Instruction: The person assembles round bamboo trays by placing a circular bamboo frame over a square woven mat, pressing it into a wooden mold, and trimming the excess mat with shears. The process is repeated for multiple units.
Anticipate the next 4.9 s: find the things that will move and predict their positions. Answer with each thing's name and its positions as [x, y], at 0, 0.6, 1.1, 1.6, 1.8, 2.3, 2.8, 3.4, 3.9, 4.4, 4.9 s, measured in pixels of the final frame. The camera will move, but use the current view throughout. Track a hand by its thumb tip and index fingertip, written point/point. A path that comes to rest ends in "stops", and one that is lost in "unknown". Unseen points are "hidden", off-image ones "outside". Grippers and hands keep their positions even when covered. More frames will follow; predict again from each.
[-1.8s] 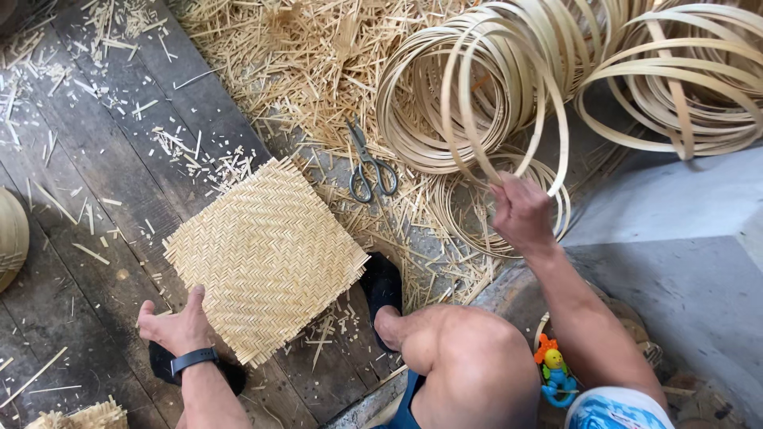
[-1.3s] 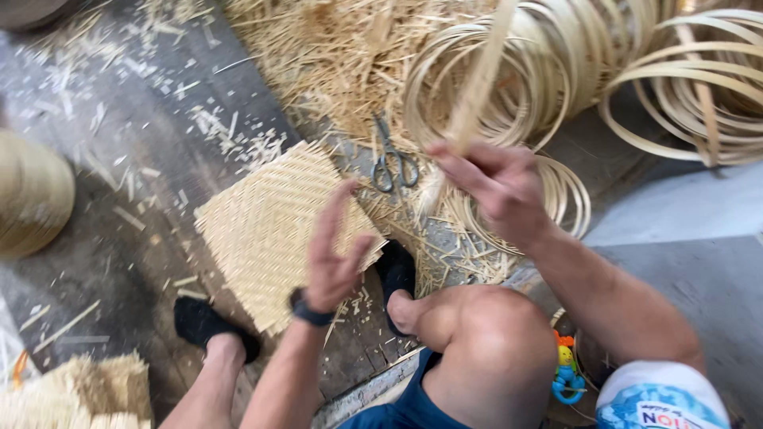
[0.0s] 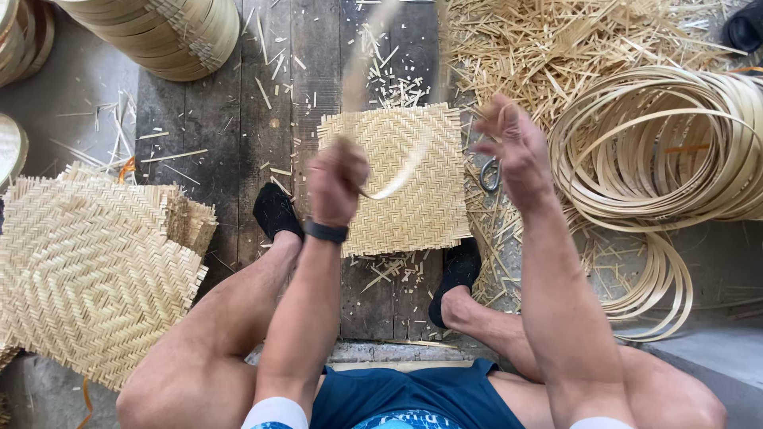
round bamboo hoop: [393, 89] [408, 166] [385, 152] [381, 178] [383, 179] [387, 184] [382, 183] [386, 169] [389, 161] [384, 166] [389, 185]
woven bamboo mat: [396, 180] [396, 180] [396, 180] [396, 180] [396, 180] [396, 180] [396, 180] [383, 161] [387, 156] [384, 166] [389, 186]
left hand: [337, 142]/[353, 166] [318, 133]/[330, 154] [295, 157]/[308, 154] [321, 196]/[314, 191] [321, 196]/[314, 192] [323, 197]/[315, 193] [322, 196]/[315, 193] [375, 123]/[373, 119] [375, 122]/[373, 120] [376, 120]/[368, 137] [375, 133]/[367, 148]
right hand: [511, 113]/[486, 98] [499, 130]/[494, 160] [462, 159]/[465, 150] [444, 177]/[445, 168] [446, 181]/[446, 177] [447, 181]/[450, 177] [444, 184]/[448, 180] [378, 226]/[363, 189] [355, 242]/[360, 206] [393, 124]/[392, 127] [418, 142]/[413, 144]

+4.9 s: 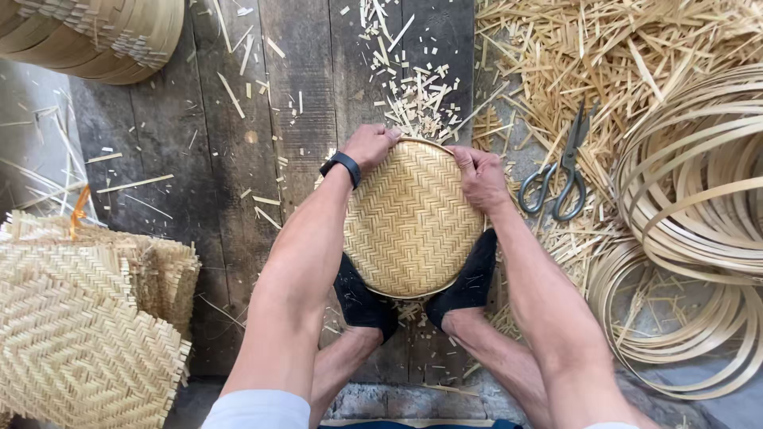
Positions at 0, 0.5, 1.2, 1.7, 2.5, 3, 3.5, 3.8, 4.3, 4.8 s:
round bamboo hoop: [412, 218] [409, 220] [407, 222] [409, 228] [397, 230] [419, 233] [444, 244] [432, 241] [440, 253] [438, 253]
woven bamboo mat: [412, 217] [408, 220] [405, 221] [407, 227] [397, 226] [419, 228] [443, 239] [435, 237] [440, 253] [441, 249]
round wooden mold: hidden hidden hidden hidden hidden hidden [435, 215] [424, 218] [424, 226] [420, 234]
left hand: [395, 127]/[385, 143] [401, 135]/[391, 150] [328, 179]/[333, 189] [331, 180]/[333, 195] [273, 178]/[284, 178] [331, 200]/[342, 205] [310, 197]/[342, 196] [358, 207]/[343, 195] [400, 239]/[366, 209] [460, 230]/[409, 197]
right hand: [454, 149]/[446, 147] [463, 153]/[462, 174] [337, 169]/[361, 161] [337, 166]/[353, 125] [490, 194]/[498, 168] [499, 226]/[508, 214] [547, 189]/[511, 189] [506, 207]/[512, 190] [447, 228]/[448, 191] [531, 195]/[560, 188]

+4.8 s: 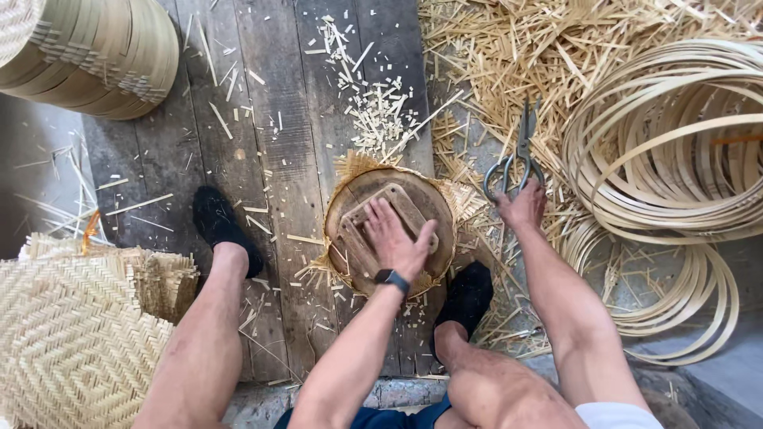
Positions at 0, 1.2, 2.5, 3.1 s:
round bamboo hoop: [390, 232] [373, 223] [377, 226] [376, 218]
woven bamboo mat: [392, 229] [377, 223] [377, 232] [374, 218]
round wooden mold: [390, 231] [375, 221] stops
metal shears: [520, 157] [466, 217] [467, 193] [439, 182]
left hand: [427, 226]/[376, 198] [413, 251]/[401, 198] [386, 270]/[414, 229] [428, 244]/[390, 200]
right hand: [499, 195]/[525, 186] [465, 233]/[490, 220] [469, 202]/[496, 196] [456, 200]/[477, 197]

